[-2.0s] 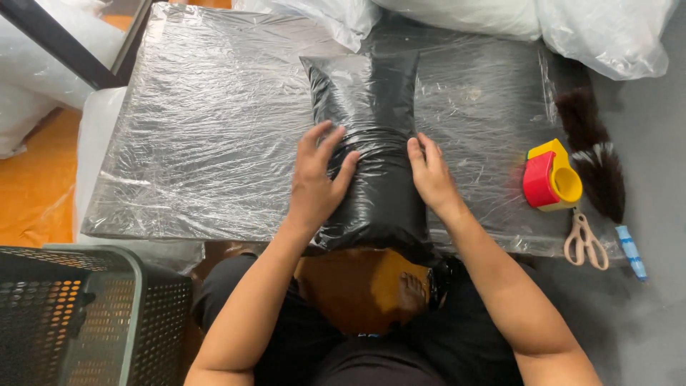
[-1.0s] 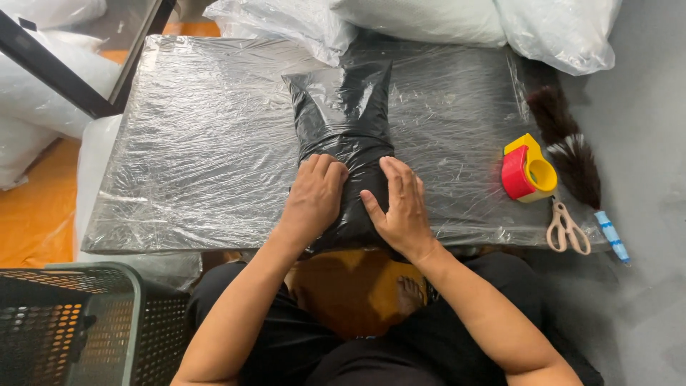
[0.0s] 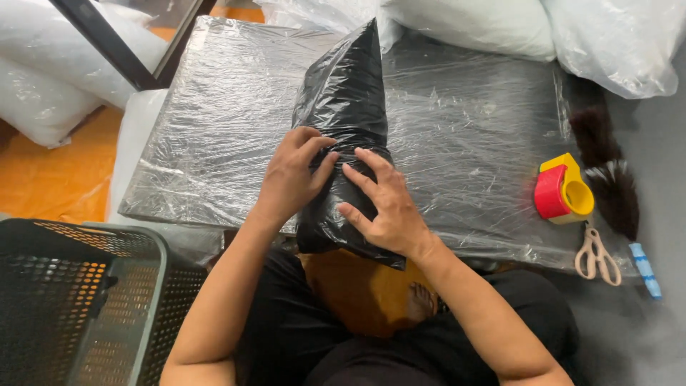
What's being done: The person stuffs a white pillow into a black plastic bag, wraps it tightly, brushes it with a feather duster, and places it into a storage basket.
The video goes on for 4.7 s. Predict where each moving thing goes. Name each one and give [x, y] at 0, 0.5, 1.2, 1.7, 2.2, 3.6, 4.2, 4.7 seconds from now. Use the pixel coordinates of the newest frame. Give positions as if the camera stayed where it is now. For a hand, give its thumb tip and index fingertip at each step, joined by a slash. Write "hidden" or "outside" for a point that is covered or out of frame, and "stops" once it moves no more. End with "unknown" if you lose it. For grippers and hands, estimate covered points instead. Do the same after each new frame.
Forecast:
pillow wrapped in black plastic bag: [343, 148] [336, 148] [337, 147] [332, 147] [332, 146] [357, 157] [345, 161] [364, 166]
left hand: [332, 156]/[332, 144] [331, 155]/[328, 150] [334, 157]/[334, 155] [329, 154]/[333, 155] [336, 166]/[327, 153] [350, 190]/[331, 147] [335, 184]/[307, 151] [346, 181]/[321, 152]
right hand: [338, 210]/[343, 167] [341, 206]/[347, 161] [348, 170]/[353, 141] [342, 167]/[349, 145] [352, 169]/[359, 148] [389, 173]/[393, 160] [381, 176]/[386, 153] [380, 178]/[405, 158]

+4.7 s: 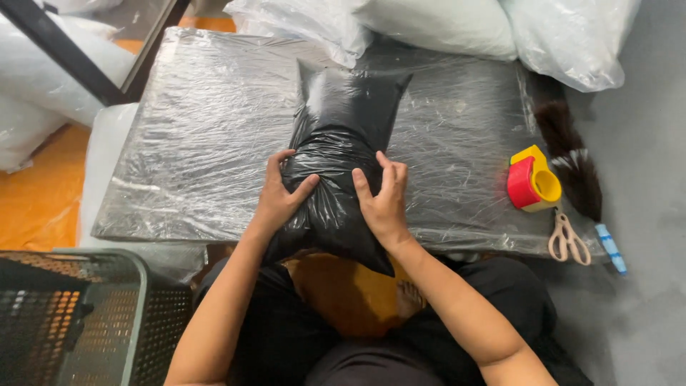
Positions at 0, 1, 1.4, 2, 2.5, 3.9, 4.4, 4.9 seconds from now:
pillow wrapped in black plastic bag: [338, 163] [340, 153] [329, 150] [316, 151] [323, 151] [338, 147] [345, 148] [348, 158]
feather duster with blue handle: [579, 180] [578, 166] [652, 175] [364, 172] [332, 193] [436, 183] [351, 222] [440, 123]
left hand: [320, 179]/[294, 151] [346, 209]/[347, 159] [320, 218]/[281, 169] [317, 210]/[277, 163] [291, 194]/[237, 156] [360, 187]/[332, 147] [283, 87]/[269, 117] [335, 127]/[308, 134]
right hand: [354, 174]/[377, 153] [602, 220]/[615, 220] [602, 248]/[621, 234] [408, 264]/[407, 232] [416, 258]/[410, 226] [422, 268]/[431, 253] [411, 297]/[426, 261] [390, 191]/[389, 195]

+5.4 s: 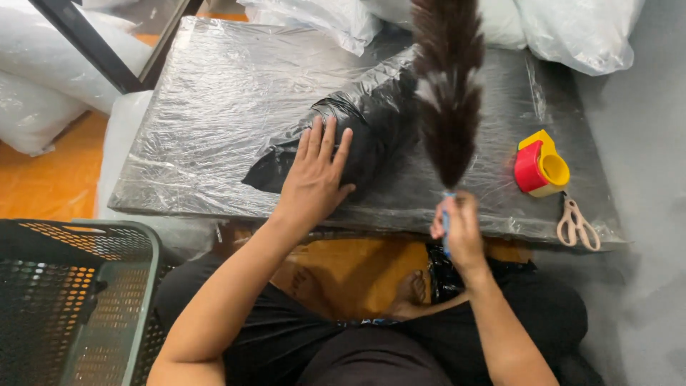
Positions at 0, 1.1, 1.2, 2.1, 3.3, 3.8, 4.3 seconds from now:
pillow wrapped in black plastic bag: [348, 134] [416, 194] [391, 207] [400, 171] stops
feather duster with blue handle: [448, 102] [372, 254] [485, 172] [463, 188] [524, 177] [396, 192] [315, 241]
left hand: [350, 190]/[347, 130] [338, 270]/[351, 259] [321, 235]/[346, 242] [381, 190]/[368, 170] [379, 203]/[374, 210] [316, 178]/[298, 160] [303, 182]/[303, 171]
right hand: [452, 197]/[449, 191] [506, 341]/[485, 300] [512, 313]/[508, 270] [477, 296]/[487, 255] [490, 287]/[494, 247] [440, 305]/[435, 265] [435, 315]/[421, 278]

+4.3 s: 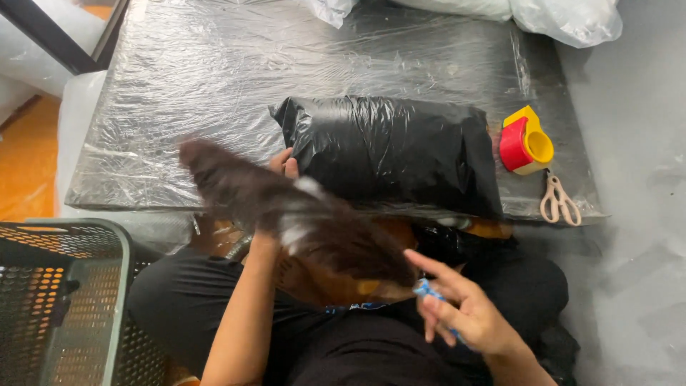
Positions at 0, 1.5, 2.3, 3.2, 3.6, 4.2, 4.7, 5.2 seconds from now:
pillow wrapped in black plastic bag: [388, 152] [365, 134] [376, 142] [385, 155] [377, 170] [367, 164] [211, 159] outside
feather duster with blue handle: [305, 223] [481, 69] [370, 162] [591, 118] [589, 147] hidden hidden hidden
left hand: [291, 163]/[291, 151] [295, 122]/[276, 109] [235, 135]/[268, 134] [286, 161]/[280, 140] [252, 139]/[253, 155] [259, 129]/[265, 145] [27, 209]/[101, 205] outside
right hand: [430, 294]/[415, 257] [460, 166]/[459, 168] [448, 259]/[430, 234] [640, 173]/[646, 160] [524, 149]/[499, 156] [456, 165]/[436, 160] [359, 115]/[346, 120] [15, 282]/[46, 246]

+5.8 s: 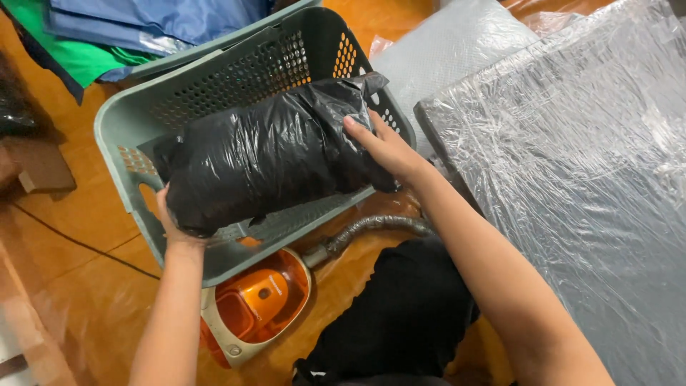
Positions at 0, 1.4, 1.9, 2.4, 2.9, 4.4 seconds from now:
pillow wrapped in black plastic bag: [277, 153] [310, 146] [325, 144] [367, 132] stops
gray-green perforated plastic basket: [252, 139] [252, 139] [252, 139] [276, 145] [255, 145] [215, 164]
left hand: [187, 158]/[213, 153] [307, 158]/[266, 149] [318, 149]/[295, 139] [404, 119]/[403, 102] [395, 114]/[363, 128] [386, 124]/[372, 137]
right hand: [338, 119]/[359, 112] [514, 300]/[503, 286] [489, 300]/[482, 289] [494, 294]/[489, 284] [497, 286]/[493, 276] [507, 283]/[503, 276]

